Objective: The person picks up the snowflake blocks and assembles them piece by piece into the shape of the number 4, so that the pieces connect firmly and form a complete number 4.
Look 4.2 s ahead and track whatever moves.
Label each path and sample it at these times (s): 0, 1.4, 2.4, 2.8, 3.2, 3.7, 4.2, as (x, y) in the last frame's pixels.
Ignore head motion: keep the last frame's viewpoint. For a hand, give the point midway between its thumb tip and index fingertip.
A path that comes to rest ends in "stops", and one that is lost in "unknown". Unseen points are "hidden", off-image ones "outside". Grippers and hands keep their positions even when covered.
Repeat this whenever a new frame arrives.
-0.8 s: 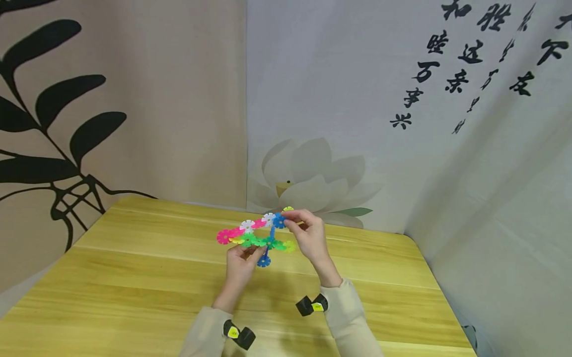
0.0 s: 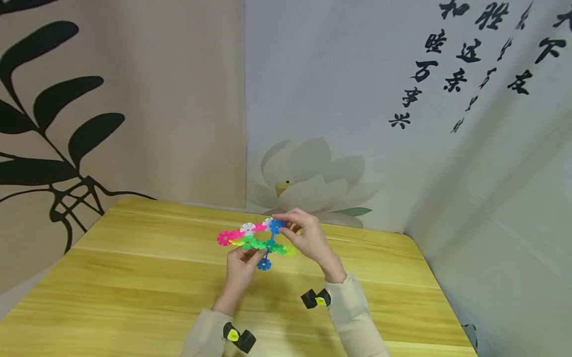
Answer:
multicolored snowflake block assembly: (258, 239) (255, 245) (255, 243) (256, 242) (257, 238) (262, 238) (271, 240)
right hand: (271, 224) (265, 234) (266, 231) (266, 231) (271, 225) (274, 245) (283, 247)

